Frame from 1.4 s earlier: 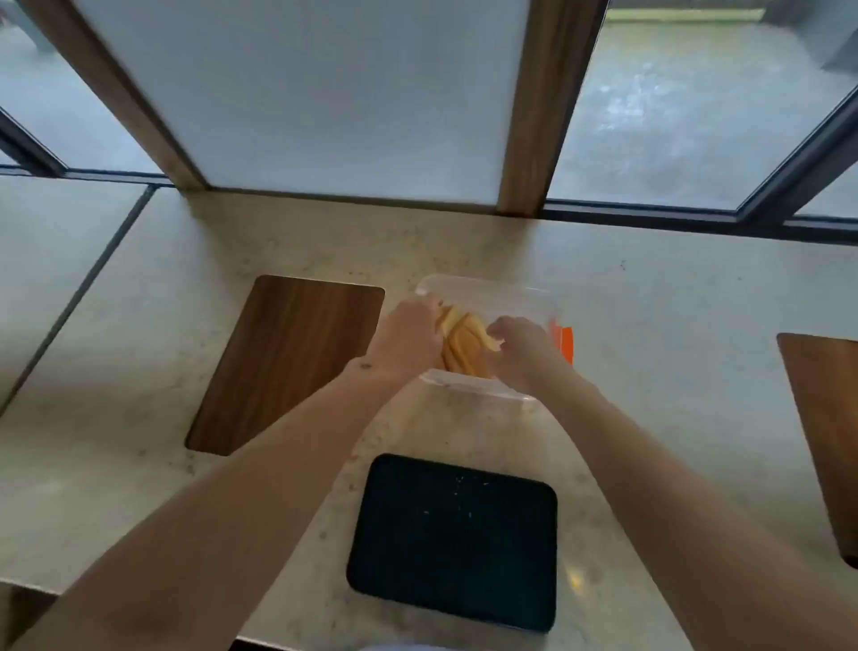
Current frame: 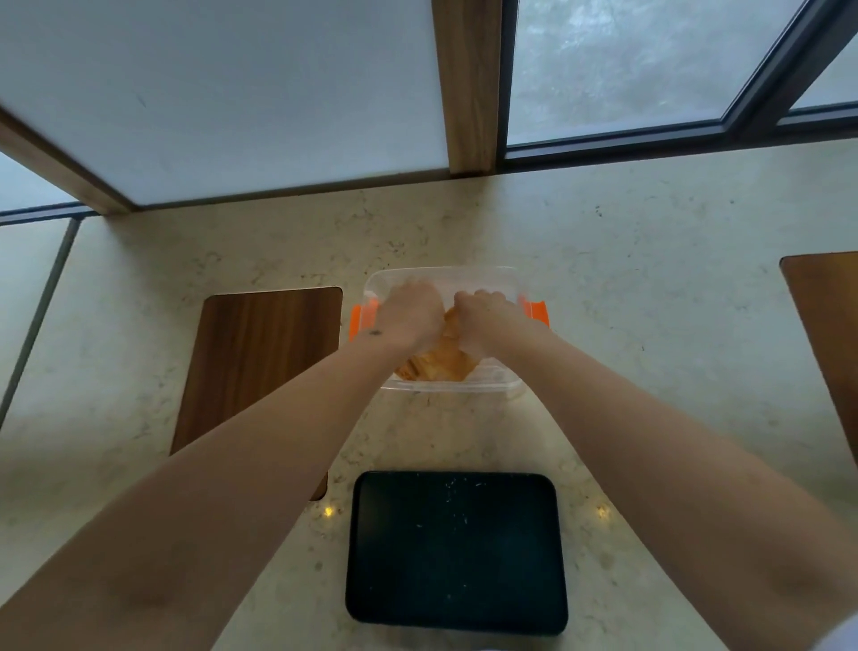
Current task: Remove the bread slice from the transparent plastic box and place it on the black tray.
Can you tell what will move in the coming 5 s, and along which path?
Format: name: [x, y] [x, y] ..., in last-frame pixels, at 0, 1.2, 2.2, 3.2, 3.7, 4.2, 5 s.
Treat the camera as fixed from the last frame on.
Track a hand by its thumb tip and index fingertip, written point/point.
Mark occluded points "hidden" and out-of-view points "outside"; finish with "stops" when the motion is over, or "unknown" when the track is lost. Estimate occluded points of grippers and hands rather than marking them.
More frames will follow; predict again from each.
browned bread heel slice: [450, 352] [473, 488] [472, 533] [472, 550] stops
speckled white bread slice: [420, 362] [409, 471] [410, 529] [402, 549] stops
white bread slice: hidden [374, 365] [374, 365] [374, 365] [373, 320] [385, 323] [403, 327]
white bread slice: hidden [405, 346] [405, 346] [409, 344] [408, 329] [411, 326] [427, 309]
left hand: [423, 306]/[428, 309] [386, 502]/[378, 494] [376, 539]/[371, 541] [379, 347]/[381, 334] [392, 354]/[387, 327] [389, 330]/[390, 325] [408, 314]/[403, 336]
right hand: [465, 324]/[463, 319] [467, 504]/[480, 511] [479, 554]/[489, 554] [396, 329]/[414, 339] [389, 336]/[408, 339] [394, 323]/[419, 340] [436, 318]/[440, 323]

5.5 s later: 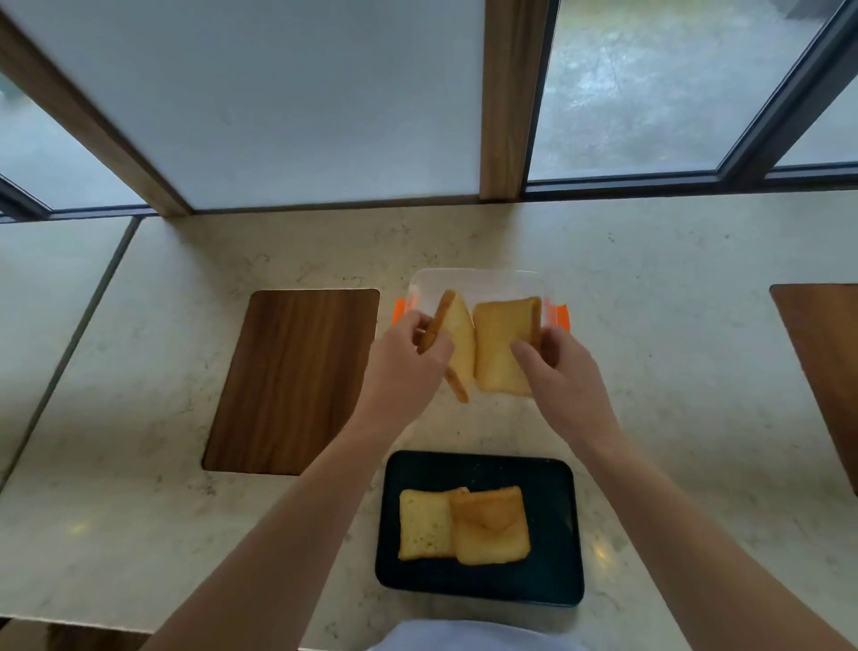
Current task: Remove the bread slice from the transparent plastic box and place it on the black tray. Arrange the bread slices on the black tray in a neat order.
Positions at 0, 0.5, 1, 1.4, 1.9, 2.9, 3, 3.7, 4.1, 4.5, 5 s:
browned bread heel slice: [489, 525] [489, 525] [489, 525] [489, 525] [489, 525] [489, 525] [489, 525] [489, 525] [489, 525] [448, 546] [387, 535]
white bread slice: [452, 344] [449, 512] [438, 517] [428, 512] [446, 521] [444, 506] [442, 504] [470, 535] [472, 531] [459, 529] [398, 529]
white bread slice: [507, 346] [519, 496] [507, 510] [494, 506] [494, 504] [513, 481] [495, 483] [508, 516] [510, 520] [498, 523] [434, 521]
left hand: [446, 333]/[446, 334] [423, 498]/[429, 495] [411, 505]/[406, 493] [398, 495]/[395, 479] [439, 501]/[436, 480] [422, 498]/[412, 485] [431, 492]/[426, 479] [450, 484]/[456, 484] [444, 509]/[442, 508] [453, 516]/[453, 513] [389, 510]/[398, 512]
right hand: [514, 336]/[515, 347] [534, 486]/[526, 495] [517, 498]/[513, 504] [502, 509]/[519, 498] [524, 524]/[536, 509] [518, 461]/[526, 450] [499, 463]/[498, 452] [513, 495]/[509, 489] [513, 514]/[521, 496] [497, 522]/[505, 507] [441, 518]/[446, 505]

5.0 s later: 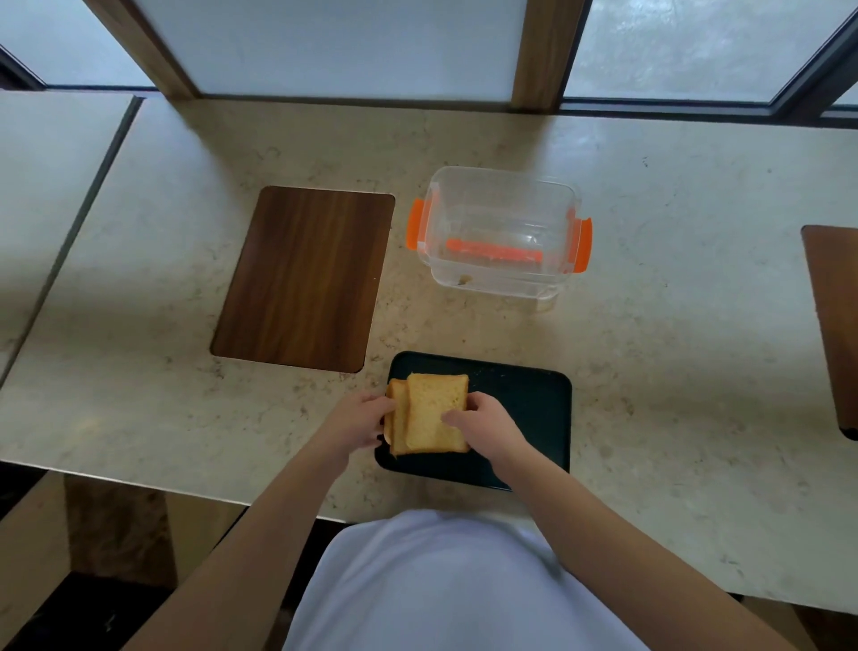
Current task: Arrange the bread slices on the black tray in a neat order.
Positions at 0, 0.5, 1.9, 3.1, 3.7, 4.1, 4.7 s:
browned bread heel slice: [390, 419] hidden [469, 411] stops
white bread slice: [401, 416] [408, 406] [420, 404] [420, 404] [422, 415] [418, 419] [453, 435]
white bread slice: [436, 412] [448, 416] [519, 408] [533, 398] stops
left hand: [393, 399]/[402, 402] [412, 403]/[400, 382] [510, 399]/[483, 376] [517, 387]/[515, 389] [379, 405]/[386, 406] [393, 422]/[392, 431] [442, 420]/[445, 405]
right hand: [442, 411]/[448, 400] [457, 415]/[461, 411] [549, 431]/[554, 413] [546, 422]/[556, 404] [445, 410]/[452, 395] [439, 415]/[454, 395] [484, 417]/[485, 421]

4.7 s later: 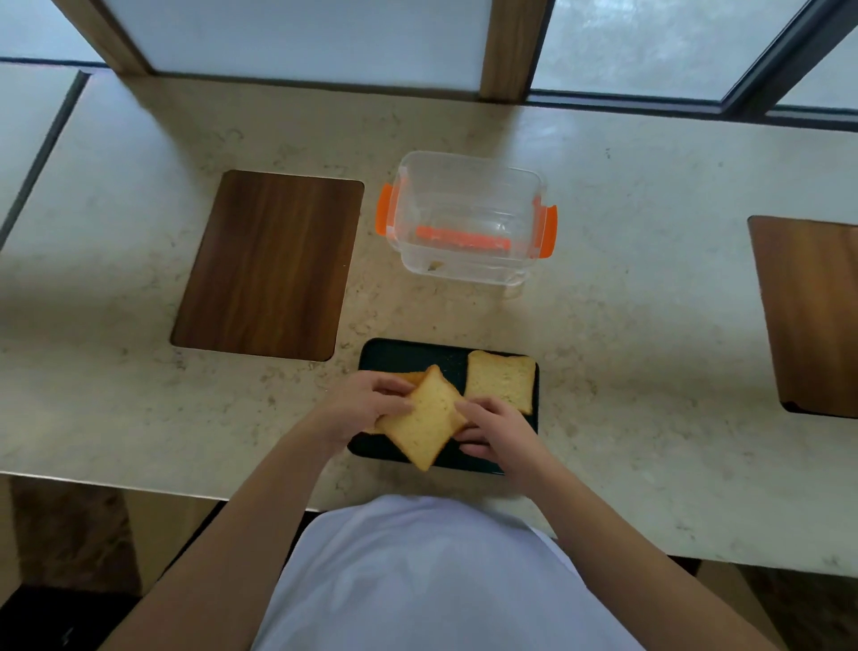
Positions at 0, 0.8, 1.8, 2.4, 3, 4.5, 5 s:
browned bread heel slice: [409, 381] [409, 381] [409, 381] [409, 381] [409, 381] [400, 411] [405, 424]
white bread slice: [424, 417] [501, 439] [511, 446] [514, 444] [514, 441] [475, 428] [475, 428]
left hand: [413, 404]/[415, 389] [468, 433]/[453, 412] [469, 458]/[458, 436] [463, 457]/[457, 444] [471, 456]/[468, 438] [391, 413]/[384, 401] [396, 421]/[389, 405]
right hand: [455, 399]/[456, 404] [516, 449]/[517, 446] [525, 471]/[534, 457] [524, 473]/[539, 461] [517, 460]/[541, 458] [426, 405]/[432, 379] [427, 413]/[434, 396]

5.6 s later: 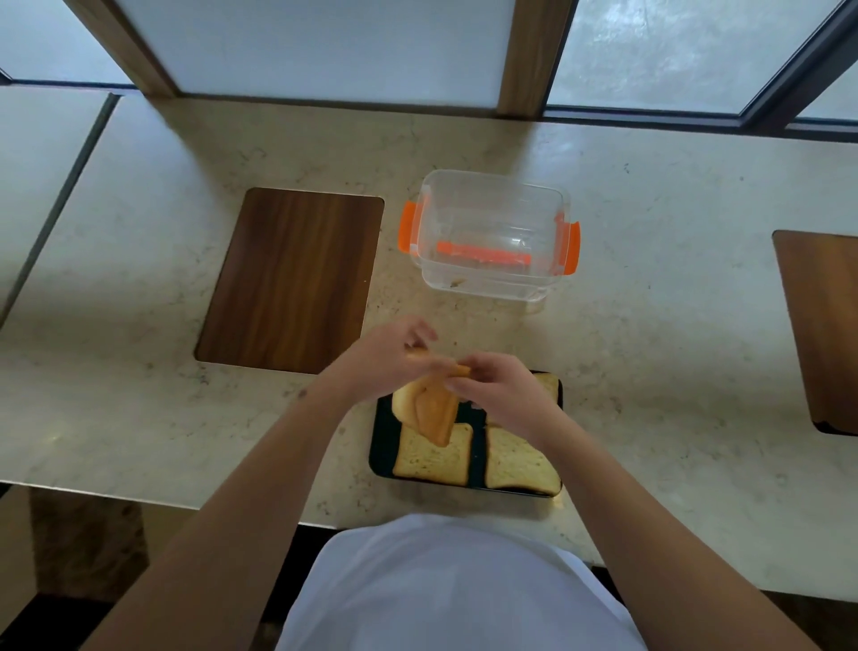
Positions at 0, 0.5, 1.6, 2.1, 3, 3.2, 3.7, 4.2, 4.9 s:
browned bread heel slice: [432, 400] [437, 382] [411, 383] [406, 381] [413, 390] stops
speckled white bread slice: [433, 455] [433, 455] [433, 455] [433, 455] [431, 456] [439, 447] [417, 447] [422, 442] [427, 434]
left hand: [455, 357]/[440, 341] [409, 376]/[400, 363] [403, 410]/[382, 382] [402, 409]/[378, 397] [418, 431]/[414, 439] [425, 425]/[422, 428] [402, 428]/[398, 417] [411, 428]/[411, 419] [424, 419]/[416, 393]
right hand: [446, 378]/[442, 375] [461, 403]/[469, 389] [446, 413]/[450, 401] [450, 411]/[455, 400] [452, 429]/[460, 438] [445, 420]/[451, 419] [433, 407]/[446, 392] [443, 409]/[452, 395] [443, 410]/[444, 409]

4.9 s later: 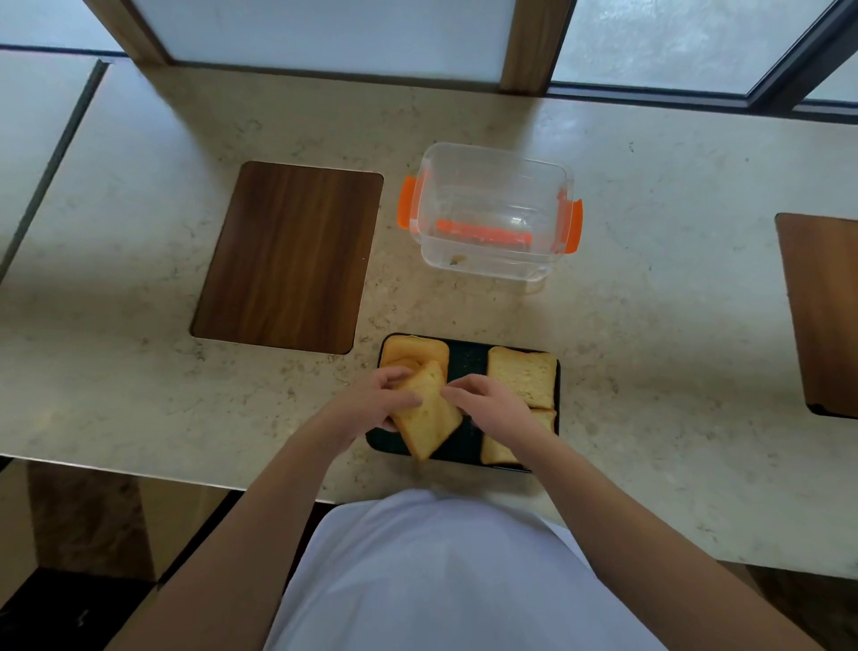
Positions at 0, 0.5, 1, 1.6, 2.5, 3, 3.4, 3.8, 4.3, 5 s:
speckled white bread slice: [425, 411] [443, 396] [422, 402] [428, 422] [418, 424] stops
left hand: [422, 396]/[414, 370] [417, 406]/[421, 393] [415, 384]/[421, 372] [387, 418]/[384, 400] [400, 430]/[390, 382] [392, 418]/[385, 386] [379, 417]/[381, 383] [384, 421]/[380, 391] [385, 431]/[387, 397] [406, 456]/[412, 414]
right hand: [442, 386]/[442, 386] [463, 397]/[458, 395] [456, 400]/[462, 369] [446, 434]/[456, 439] [447, 425]/[451, 417] [452, 422]/[462, 432] [451, 424]/[452, 431] [457, 426]/[455, 431] [457, 437]/[446, 445] [449, 461]/[421, 410]

